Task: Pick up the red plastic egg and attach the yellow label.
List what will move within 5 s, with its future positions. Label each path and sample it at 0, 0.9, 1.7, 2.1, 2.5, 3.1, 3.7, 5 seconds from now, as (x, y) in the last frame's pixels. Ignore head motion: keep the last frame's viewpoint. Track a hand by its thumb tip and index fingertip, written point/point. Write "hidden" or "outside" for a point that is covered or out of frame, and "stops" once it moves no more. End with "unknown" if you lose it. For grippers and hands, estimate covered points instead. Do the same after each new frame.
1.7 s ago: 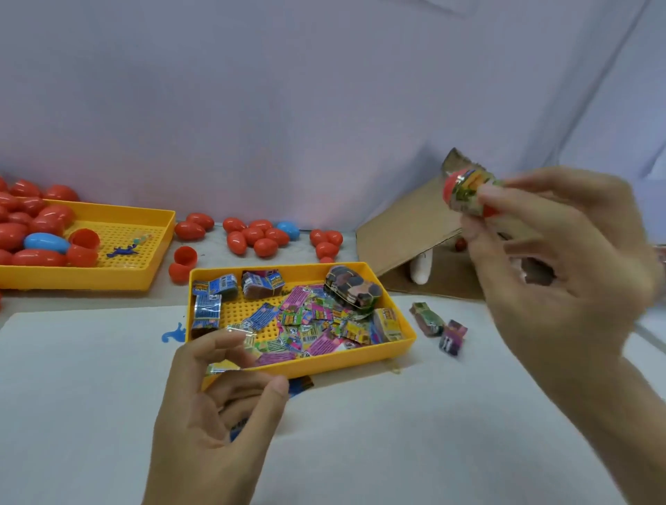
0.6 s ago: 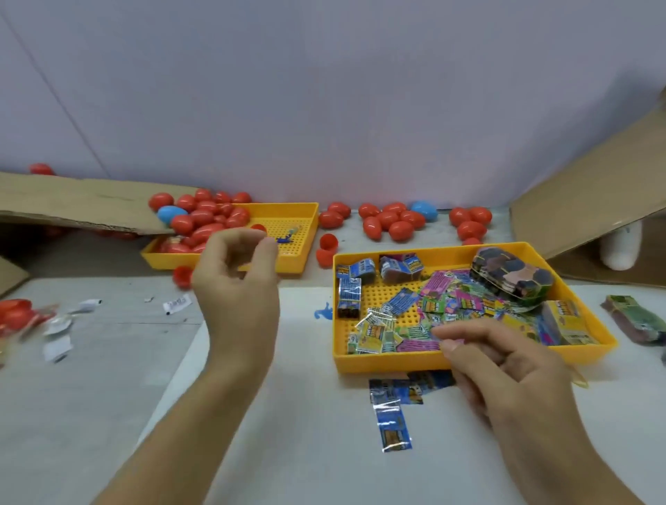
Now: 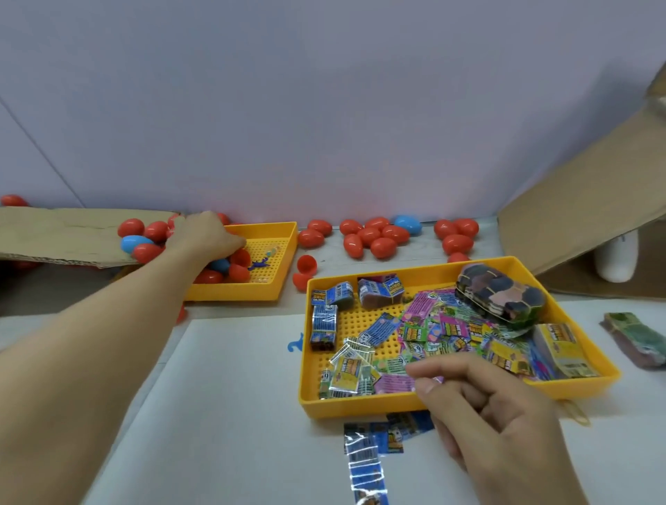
red plastic egg: hidden (426, 450) (409, 422) (429, 424) (419, 399) (405, 422) (414, 411) (384, 398)
left hand: (237, 241)/(220, 244) (490, 483)/(440, 431) (404, 388)/(403, 410) (453, 450)/(421, 387) (403, 417)/(408, 390) (430, 418)/(390, 347) (390, 416)/(412, 394) (401, 413)/(405, 378)
right hand: (410, 388)/(402, 382) (410, 374)/(412, 413) (411, 420)/(415, 402) (470, 402)/(443, 423) (433, 428)/(431, 369) (448, 420)/(417, 422) (423, 444)/(426, 396) (461, 400)/(460, 405)

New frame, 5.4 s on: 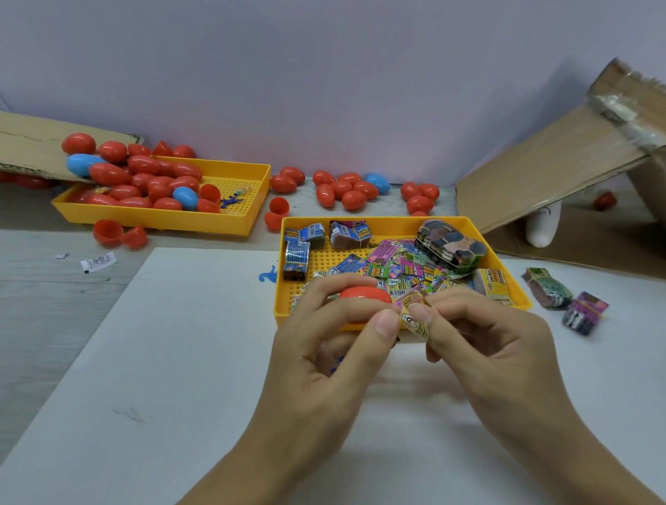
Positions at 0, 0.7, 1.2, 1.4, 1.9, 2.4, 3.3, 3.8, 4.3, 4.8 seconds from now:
red plastic egg: (365, 299) (364, 300) (366, 303) (370, 311) (375, 312) (381, 310) (375, 317) (379, 316) (386, 319) (385, 326)
yellow label sleeve: (413, 315) (393, 332) (400, 329) (395, 337) (413, 329) (423, 314) (409, 326) (409, 328) (411, 324) (409, 332)
left hand: (389, 316)/(408, 313) (382, 329)/(385, 339) (383, 343)/(391, 348) (399, 349)/(397, 352) (410, 343)/(416, 343) (408, 337)/(401, 281) (390, 332)/(398, 295) (389, 329)/(392, 275) (376, 322)/(390, 282) (382, 328)/(399, 289)
right hand: (418, 313)/(409, 328) (412, 363)/(443, 334) (412, 329)/(400, 326) (409, 345)/(407, 335) (414, 322)/(406, 304) (423, 313)/(416, 297) (418, 327)/(397, 299) (418, 325)/(396, 294) (422, 323)/(403, 292) (418, 326)/(397, 300)

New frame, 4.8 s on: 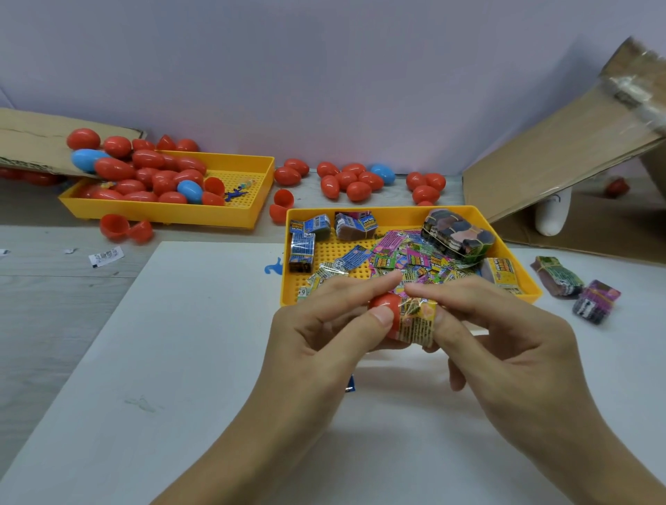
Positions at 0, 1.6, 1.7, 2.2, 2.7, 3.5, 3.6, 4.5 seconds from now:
red plastic egg: (392, 315) (404, 312) (405, 313) (416, 316) (427, 323) (407, 311) (411, 308) (436, 267)
yellow label sleeve: (417, 321) (426, 322) (427, 323) (434, 323) (435, 324) (413, 312) (411, 307) (426, 264)
left hand: (390, 317)/(406, 278) (411, 318)/(398, 272) (409, 318)/(397, 273) (425, 343)/(401, 277) (427, 339)/(416, 277) (418, 344)/(401, 263) (408, 340)/(397, 259) (405, 323)/(387, 245)
right hand: (426, 315)/(404, 288) (441, 313)/(385, 313) (437, 313)/(382, 314) (441, 307)/(400, 306) (443, 305)/(400, 302) (432, 304)/(408, 322) (418, 319)/(412, 298) (440, 292)/(458, 250)

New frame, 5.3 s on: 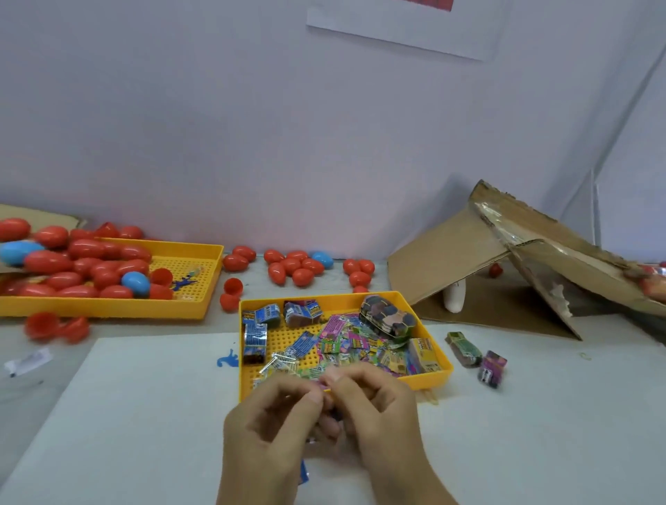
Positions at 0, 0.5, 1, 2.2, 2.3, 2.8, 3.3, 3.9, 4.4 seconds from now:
red plastic egg: (52, 237) (52, 237) hidden (333, 412) (335, 409) (331, 398) (321, 383) (326, 379) (324, 391)
left hand: (328, 399)/(327, 406) (132, 252)/(140, 242) (111, 253)/(99, 242) (368, 428)/(340, 386) (363, 426)/(337, 390) (289, 368)/(324, 405) (326, 397)/(319, 379) (316, 388)/(318, 380) (340, 406)/(322, 386)
right hand: (322, 372)/(314, 390) (335, 375)/(314, 382) (341, 378)/(315, 385) (349, 381)/(342, 410) (351, 386)/(346, 411) (342, 404)/(341, 394) (356, 396)/(338, 385) (340, 408)/(340, 374) (355, 394)/(342, 382)

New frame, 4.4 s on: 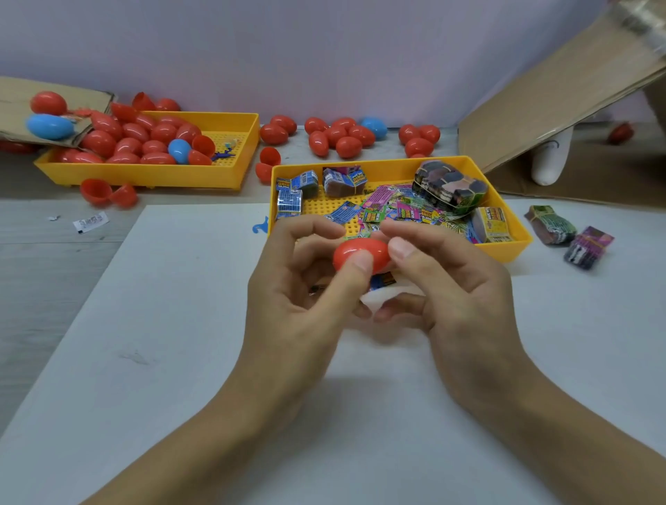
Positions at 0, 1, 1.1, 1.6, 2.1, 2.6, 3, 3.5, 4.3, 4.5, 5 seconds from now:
red plastic egg: (361, 256) (327, 232) (326, 234) (312, 270) (289, 271) (301, 284) (311, 300) (317, 292) (310, 278) (313, 282) (329, 256)
yellow label sleeve: hidden hidden hidden (374, 262) (355, 235) (367, 271) (382, 268) (384, 261) (388, 274) (384, 274) (384, 267)
green label sleeve: hidden hidden hidden (378, 295) (406, 339) stops
pink label sleeve: hidden hidden hidden hidden (428, 271) (382, 310) stops
left hand: (369, 257)/(350, 237) (347, 244)/(327, 205) (347, 245)/(327, 211) (363, 260)/(376, 244) (345, 230)/(348, 250) (367, 238)/(358, 281) (352, 241)/(359, 271) (397, 282)/(383, 261) (379, 267)/(365, 232) (372, 271)/(368, 239) (367, 265)/(345, 219)
right hand: (393, 250)/(376, 236) (386, 270)/(403, 253) (397, 259)/(406, 251) (389, 258)/(382, 219) (384, 262)/(374, 237) (379, 279)/(366, 255) (386, 262)/(389, 279) (377, 269)/(387, 259) (382, 267)/(379, 265) (384, 262)/(385, 237) (387, 262)/(382, 242)

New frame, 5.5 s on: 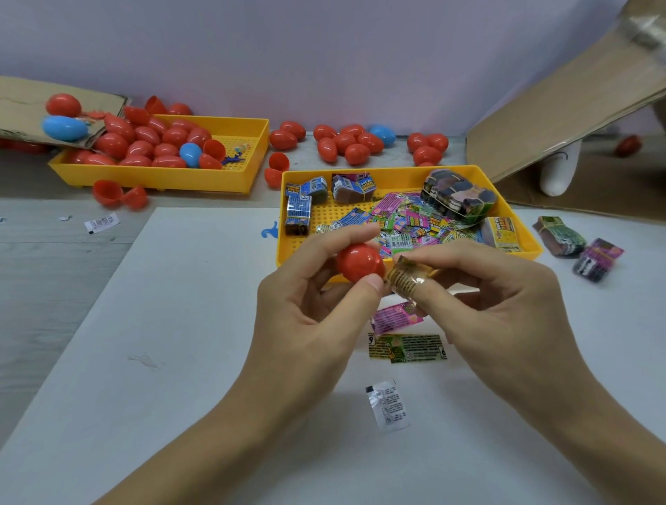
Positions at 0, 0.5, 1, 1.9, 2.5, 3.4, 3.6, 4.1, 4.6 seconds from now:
red plastic egg: (360, 263) (365, 269) (367, 271) (367, 271) (367, 266) (379, 258) (386, 263) (407, 278) (405, 285)
yellow label sleeve: (407, 279) (404, 290) (405, 279) (404, 280) (401, 273) (413, 269) (420, 275) (434, 293) (425, 297)
left hand: (376, 278)/(387, 227) (378, 286)/(395, 236) (385, 286)/(394, 236) (385, 282)/(395, 233) (383, 275)/(381, 220) (389, 270)/(375, 210) (395, 275)/(389, 214) (410, 288)/(404, 236) (408, 302)/(400, 247)
right hand: (405, 272)/(394, 257) (408, 277)/(395, 254) (406, 274)/(401, 254) (409, 278)/(401, 258) (416, 270)/(397, 245) (429, 243)/(394, 260) (425, 243)/(389, 264) (420, 266)/(394, 267) (422, 271)/(386, 273)

